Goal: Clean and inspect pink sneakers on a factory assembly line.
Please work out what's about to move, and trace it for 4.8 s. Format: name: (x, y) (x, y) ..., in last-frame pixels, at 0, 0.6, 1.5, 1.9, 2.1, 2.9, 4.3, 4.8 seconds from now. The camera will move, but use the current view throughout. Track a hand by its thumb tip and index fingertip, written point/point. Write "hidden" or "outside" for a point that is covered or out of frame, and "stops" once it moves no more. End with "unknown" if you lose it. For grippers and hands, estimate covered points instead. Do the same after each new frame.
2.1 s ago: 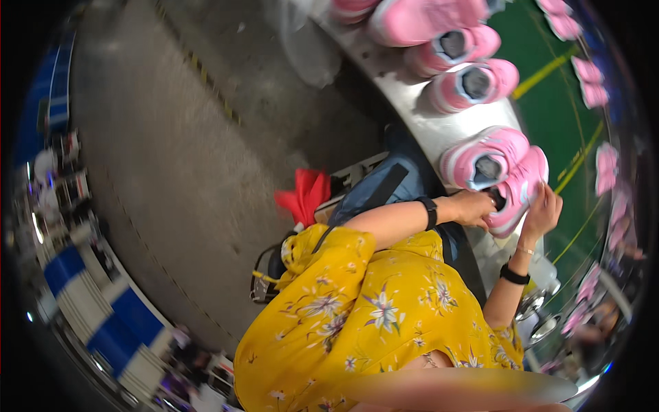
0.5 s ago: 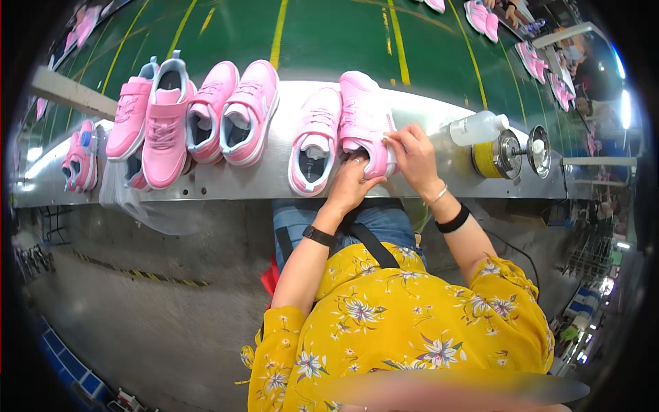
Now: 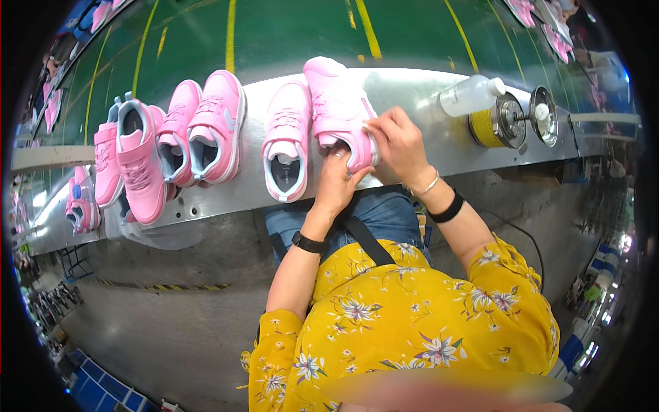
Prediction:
pink sneaker with blue lining: (341, 111) (339, 117) (358, 95) (358, 89) (334, 108) (343, 103) (344, 136) (340, 137)
white wiping cloth: (368, 128) (379, 158) (401, 110) (411, 116) (380, 82) (368, 89) (389, 154) (395, 167)
left hand: (371, 170)/(360, 151) (371, 172)/(362, 152) (385, 120)/(384, 111) (324, 73)/(346, 79) (299, 84)/(317, 87) (336, 94)/(348, 105) (334, 109)/(328, 106) (330, 107)/(325, 106)
right hand: (372, 133)/(373, 129) (385, 156)/(385, 150) (404, 116)/(410, 106) (407, 110)/(411, 100) (383, 90)/(387, 74) (370, 93)/(371, 80) (395, 155)/(392, 152) (397, 165)/(398, 161)

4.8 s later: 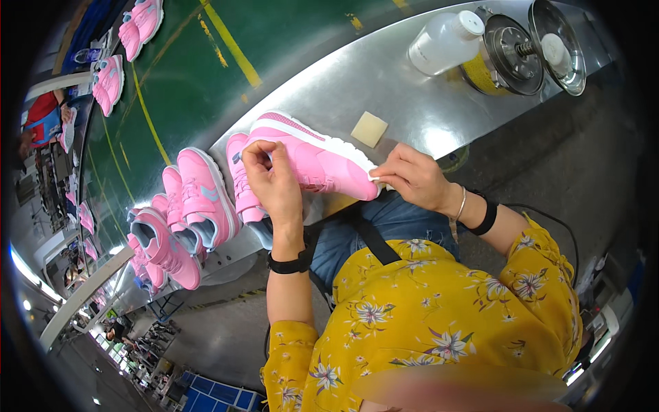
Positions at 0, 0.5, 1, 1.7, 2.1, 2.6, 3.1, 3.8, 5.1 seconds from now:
pink sneaker with blue lining: (312, 157) (314, 155) (318, 123) (319, 130) stops
pink sneaker with blue lining: (244, 183) (244, 183) (244, 183) (244, 183) (244, 183) (244, 183) (261, 185) (267, 195) (274, 197)
white wiping cloth: (374, 177) (384, 180) (588, 98) (587, 93) (552, 121) (545, 137) (549, 106) (549, 54) (255, 191)
white cotton wad: (556, 51) (556, 51) (556, 51) (596, 75) (552, 100) (543, 116) hidden hidden hidden
left hand: (278, 144)/(273, 146) (276, 141)/(270, 142) (315, 176)/(324, 171) (277, 225)/(285, 219) (276, 232)/(280, 225) (277, 225)/(270, 218) (279, 216)/(267, 220) (285, 219)/(286, 213) (299, 215)/(303, 216)
right hand: (375, 175)/(375, 169) (391, 179)/(390, 175) (580, 93)/(590, 74) (588, 77)/(598, 63) (550, 110)/(550, 91) (546, 124)/(537, 103) (537, 69)/(529, 63) (544, 32)/(541, 25) (260, 184)/(250, 181)

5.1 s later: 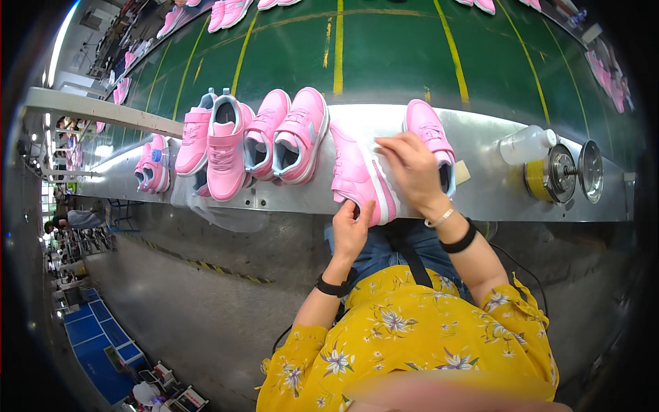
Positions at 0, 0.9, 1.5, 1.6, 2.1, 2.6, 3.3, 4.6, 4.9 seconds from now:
pink sneaker with blue lining: (359, 175) (363, 172) (365, 171) (360, 169) (360, 170) (360, 170) (359, 170) (365, 211) (370, 203)
white wiping cloth: (379, 150) (360, 136) (372, 155) (375, 169) (380, 190) (382, 201) (395, 200) (356, 163) (380, 187)
left hand: (371, 201)/(369, 205) (385, 208)/(376, 215) (384, 203)/(374, 212) (381, 202)/(372, 212) (377, 199)/(371, 209) (374, 198)/(371, 208) (377, 221)/(380, 209) (336, 166)/(346, 165) (348, 166)/(360, 164)
right hand: (386, 149)/(383, 141) (359, 134)/(361, 132) (374, 149)/(374, 146) (380, 170)/(380, 166) (387, 194)/(388, 189) (390, 205)/(388, 199) (398, 199)/(397, 192) (365, 163)/(362, 154) (383, 188)/(380, 177)

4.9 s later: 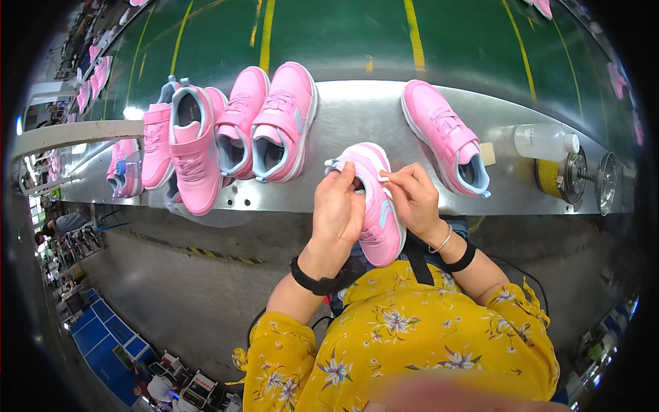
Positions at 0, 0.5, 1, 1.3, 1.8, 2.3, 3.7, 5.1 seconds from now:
pink sneaker with blue lining: (373, 203) (379, 197) (376, 190) (376, 191) (377, 193) (377, 198) stops
white wiping cloth: (384, 183) (393, 160) (399, 166) (397, 163) (408, 186) (421, 199) hidden hidden
left hand: (346, 160)/(359, 154) (362, 165)/(372, 158) (364, 168)/(373, 160) (364, 168)/(373, 160) (359, 169)/(369, 161) (350, 167)/(359, 159) (361, 159)/(369, 151) (355, 164)/(362, 155)
right hand: (387, 183)/(384, 172) (384, 160)/(386, 153) (386, 163)/(389, 158) (385, 163)/(388, 158) (396, 185)/(399, 178) (434, 199)/(430, 189) (563, 136)/(572, 137) (565, 149)/(578, 151)

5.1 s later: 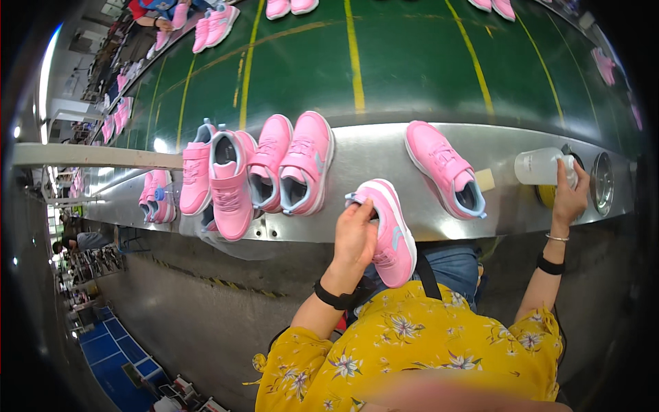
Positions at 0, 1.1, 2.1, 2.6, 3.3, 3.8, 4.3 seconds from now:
pink sneaker with blue lining: (388, 231) (389, 226) (388, 215) (388, 214) (387, 211) stops
left hand: (368, 199)/(374, 191) (372, 202)/(380, 195) (382, 206)/(386, 202) (382, 208)/(386, 199) stops
right hand: (562, 162)/(575, 161) (395, 199)/(395, 192) (393, 199)/(397, 198) (390, 198)/(396, 197) (391, 201)/(397, 201) (395, 202)/(398, 194) (394, 204)/(397, 200)

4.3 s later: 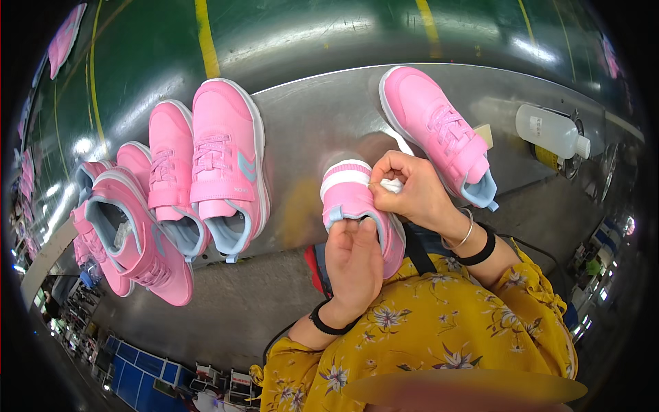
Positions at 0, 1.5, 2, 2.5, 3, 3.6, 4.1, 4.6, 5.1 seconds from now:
white wiping cloth: (391, 185) (378, 175) (386, 188) hidden hidden (389, 199) (382, 187) (385, 191) (379, 184)
left hand: (367, 225)/(364, 205) (370, 221)/(364, 198) (358, 220)/(355, 208) (362, 222)/(357, 206) (362, 221)/(356, 200) (340, 226)/(337, 197) (345, 227)/(343, 197) (346, 231)/(344, 204) (355, 227)/(349, 209)
right hand: (371, 191)/(375, 184) (364, 181)/(362, 172) (374, 191)/(373, 182) (367, 185)/(363, 179) (372, 189)/(370, 184) (377, 200)/(374, 195) (367, 192)/(366, 181) (376, 198)/(369, 184) (364, 188)/(362, 180)

